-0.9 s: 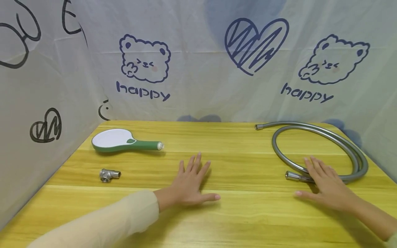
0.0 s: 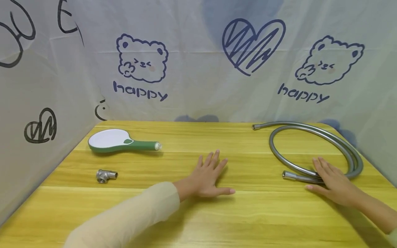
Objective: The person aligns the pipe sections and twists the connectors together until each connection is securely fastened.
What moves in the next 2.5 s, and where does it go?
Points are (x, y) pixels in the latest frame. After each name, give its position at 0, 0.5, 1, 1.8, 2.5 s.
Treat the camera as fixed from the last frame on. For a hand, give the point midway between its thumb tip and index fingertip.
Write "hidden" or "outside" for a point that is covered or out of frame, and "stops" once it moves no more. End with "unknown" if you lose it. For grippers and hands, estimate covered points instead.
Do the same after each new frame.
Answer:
right hand: (303, 168) (298, 169) (298, 170) (297, 171) (294, 174)

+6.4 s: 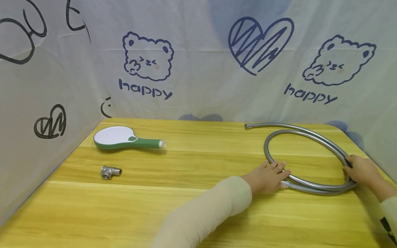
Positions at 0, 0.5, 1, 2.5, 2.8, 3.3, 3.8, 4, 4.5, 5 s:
coiled silver shower hose: hidden (263, 152) (260, 153) (249, 155) (247, 156) (242, 156) (238, 157) (236, 157) (230, 158) (227, 158)

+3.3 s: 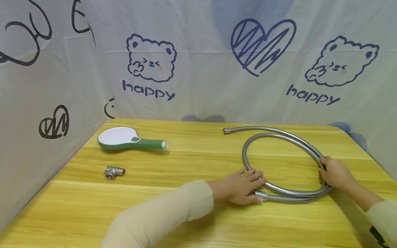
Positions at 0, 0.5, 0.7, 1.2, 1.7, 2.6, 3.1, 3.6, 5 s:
coiled silver shower hose: (244, 157) (240, 157) (238, 157) (233, 158) (229, 159) (221, 160) (218, 160) (216, 161) (212, 166)
right hand: (313, 166) (309, 167) (306, 166) (300, 169) (292, 164) (280, 169) (277, 172) (277, 173) (273, 177)

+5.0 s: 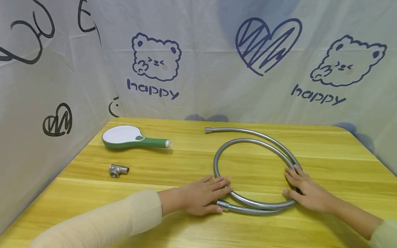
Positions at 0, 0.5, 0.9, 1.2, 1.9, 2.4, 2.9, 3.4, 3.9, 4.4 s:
right hand: (278, 177) (275, 173) (266, 163) (262, 158) (252, 147) (246, 137) (237, 133) (231, 132) (226, 131) (224, 129)

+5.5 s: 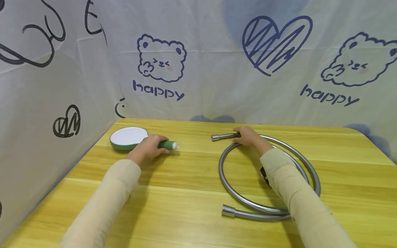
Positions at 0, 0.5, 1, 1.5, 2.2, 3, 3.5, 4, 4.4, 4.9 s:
green and white shower head: (140, 140) (142, 140) (146, 141) (150, 142) (154, 143) (161, 144) (162, 143) (165, 143) (167, 143) (169, 143)
left hand: (170, 145) (172, 145) (176, 145) (181, 145) (187, 143) (193, 142) (196, 141) (198, 141) (200, 141) (202, 140)
right hand: (230, 134) (230, 136) (230, 138) (231, 138) (228, 132) (223, 135) (220, 135) (219, 134) (218, 136) (216, 135)

